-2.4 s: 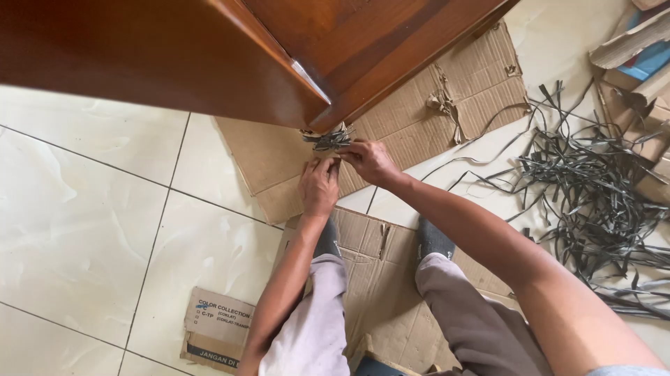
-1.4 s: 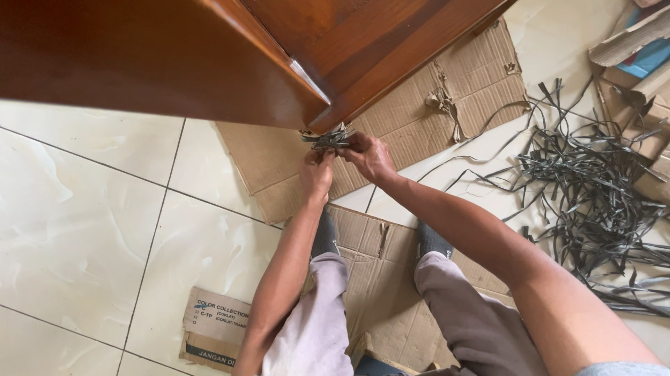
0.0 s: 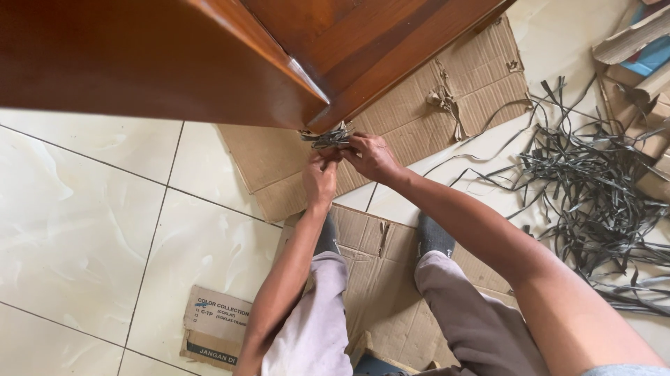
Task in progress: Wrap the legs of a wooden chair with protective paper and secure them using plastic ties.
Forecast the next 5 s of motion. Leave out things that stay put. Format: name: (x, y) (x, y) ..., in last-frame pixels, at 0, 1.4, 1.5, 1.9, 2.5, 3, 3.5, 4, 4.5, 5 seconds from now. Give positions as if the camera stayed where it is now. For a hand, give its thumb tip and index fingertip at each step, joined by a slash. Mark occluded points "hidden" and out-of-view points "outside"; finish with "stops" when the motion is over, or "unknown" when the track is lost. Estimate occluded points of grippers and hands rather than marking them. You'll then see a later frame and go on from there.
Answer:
wooden chair: (304, 47) (304, 47) (304, 47) (304, 47) (304, 47) (316, 31) (305, 33) (272, 1) outside outside
black plastic tie: (333, 146) (338, 145) (339, 145) (342, 145) (274, 148) stops
left hand: (337, 159)/(341, 152) (336, 147)/(328, 152) (336, 146)/(328, 152) (334, 148)/(328, 152) (334, 150)/(329, 144) (363, 104)/(302, 80) (333, 119)/(299, 102) (225, 77)/(203, 62) (208, 71)/(199, 67) (226, 107)/(197, 83)
right hand: (340, 152)/(346, 151) (352, 151)/(354, 145) (354, 152)/(355, 145) (360, 155)/(362, 150) (388, 143)/(390, 139) outside outside outside (458, 9)/outside (476, 49)/(496, 23)

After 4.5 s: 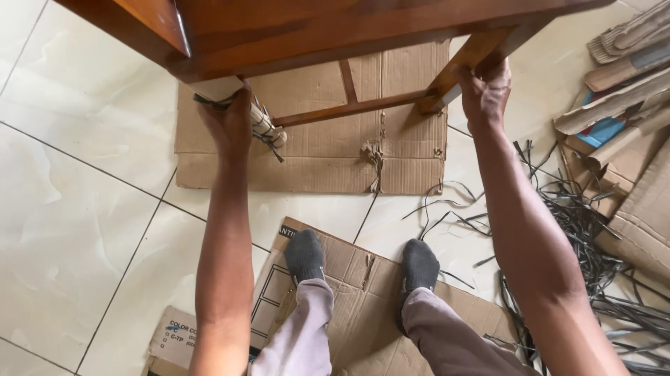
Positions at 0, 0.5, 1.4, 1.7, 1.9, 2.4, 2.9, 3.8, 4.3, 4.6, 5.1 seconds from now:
wooden chair: (309, 29) (335, 31) (341, 38) stops
folded brown cardboard strip: (631, 136) (631, 136) (631, 136) (631, 136) outside outside (501, 182) (380, 157) (366, 135) (368, 131) (372, 131)
left hand: (245, 86)/(237, 80) (257, 119)/(238, 93) (426, 240)/(440, 215) (428, 249)/(436, 230) (431, 243)/(435, 226) (433, 236)/(437, 220) (407, 210)/(402, 205) (313, 174)/(317, 158) (301, 155)/(300, 122) (301, 150)/(297, 114) (338, 147)/(337, 118)
right hand: (459, 71)/(472, 57) (473, 102)/(489, 85) (519, 173)/(526, 167) (573, 160)/(596, 145) (581, 158)/(587, 136) (579, 161)/(594, 149) (425, 245)/(416, 233) (419, 167)/(417, 144) (410, 147)/(405, 127) (404, 136)/(405, 121) (405, 136)/(402, 106)

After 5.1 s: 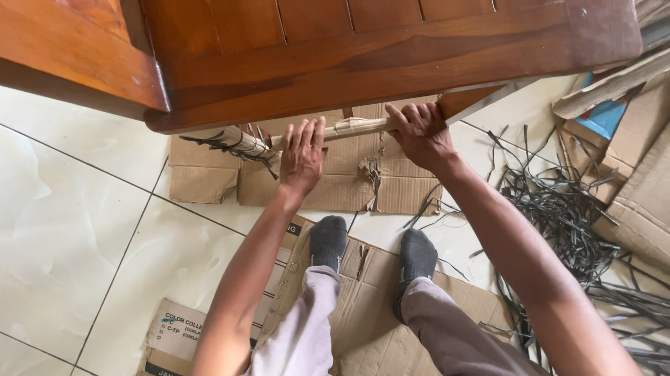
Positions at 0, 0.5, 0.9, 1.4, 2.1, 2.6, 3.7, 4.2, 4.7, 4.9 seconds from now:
folded brown cardboard strip: (343, 129) (349, 129) (352, 130) (368, 129) stops
black plastic tie: (440, 179) (440, 179) (440, 179) (417, 201) (394, 203) (405, 170) (407, 144) (410, 143) (403, 124) (403, 123)
left hand: (326, 148)/(322, 118) (326, 143)/(319, 136) (320, 149)/(312, 128) (383, 194)/(387, 174) (402, 196)/(403, 193) (399, 154)/(407, 137) (417, 114)/(404, 120) (419, 117)/(397, 118) (420, 126)/(412, 125) (417, 128)/(415, 126)
right hand: (391, 133)/(385, 104) (392, 141)/(395, 99) (442, 186)/(441, 184) (441, 186)/(440, 182) (405, 213)/(406, 218) (412, 187)/(411, 186) (408, 143)/(407, 136) (411, 145)/(410, 148) (424, 113)/(416, 122) (425, 109)/(417, 119)

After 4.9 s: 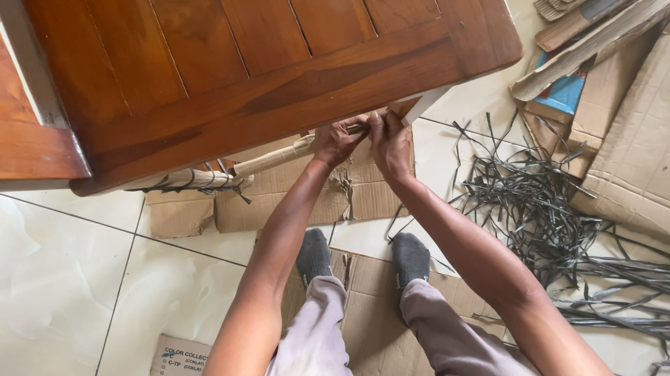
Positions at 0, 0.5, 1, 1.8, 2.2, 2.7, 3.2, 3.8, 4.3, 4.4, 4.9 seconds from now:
black plastic tie: (364, 125) (376, 137) (371, 131) (370, 131) (373, 127) (376, 126) (375, 127) (373, 126) (365, 125) (364, 125) (373, 123)
left hand: (373, 131)/(372, 130) (379, 126)/(375, 124) (369, 134)/(377, 126) (371, 132)/(373, 127) (372, 140)/(373, 125) (361, 122)/(357, 120) (350, 114)/(346, 126) (356, 125)/(357, 128) (358, 132)/(365, 130) (361, 137)/(364, 131) (364, 133)/(368, 130)
right hand: (374, 114)/(369, 124) (383, 152)/(383, 145) (374, 144)/(370, 140) (375, 137)/(375, 133) (380, 131)/(379, 128) (389, 137)/(388, 132) (391, 144)/(392, 145) (389, 141)/(388, 135) (365, 130)/(366, 126) (367, 130)/(368, 126) (371, 127)/(378, 125)

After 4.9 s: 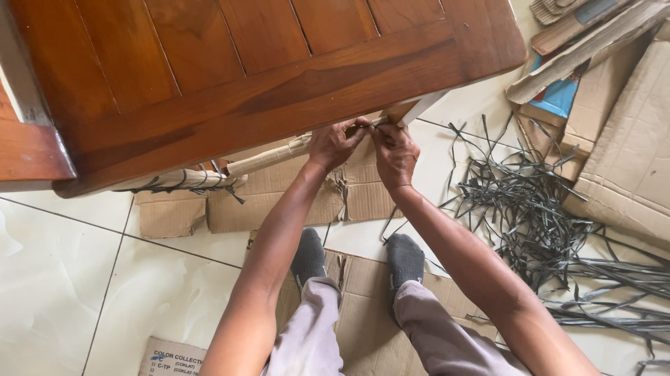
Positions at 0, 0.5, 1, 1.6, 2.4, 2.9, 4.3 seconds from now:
left hand: (362, 136)/(365, 133) (364, 137)/(365, 133) (364, 134)/(363, 130) (361, 133)/(362, 129) (360, 136)/(365, 131) (358, 133)/(364, 131) (361, 139)/(355, 125)
right hand: (369, 130)/(376, 129) (370, 131)/(376, 130) (370, 131)/(367, 126) (369, 137)/(368, 132) (366, 136)/(367, 130) (367, 139)/(370, 139) (437, 184)/(437, 173)

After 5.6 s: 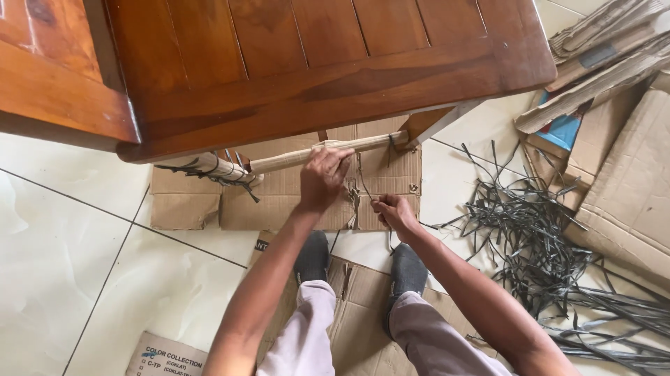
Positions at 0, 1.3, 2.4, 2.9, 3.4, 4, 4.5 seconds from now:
black plastic tie: (365, 188) (356, 159) (354, 136) (347, 144) stops
left hand: (350, 155)/(354, 151) (342, 129)/(330, 132) (346, 137)/(347, 132) (346, 133)/(342, 138) (344, 129)/(341, 137) (352, 140)/(355, 137) (350, 144)/(353, 138)
right hand: (373, 204)/(374, 203) (360, 163)/(358, 162) (362, 107)/(356, 116) (356, 155)/(359, 142) (347, 155)/(349, 154) (352, 162)/(349, 153) (351, 141)/(350, 141)

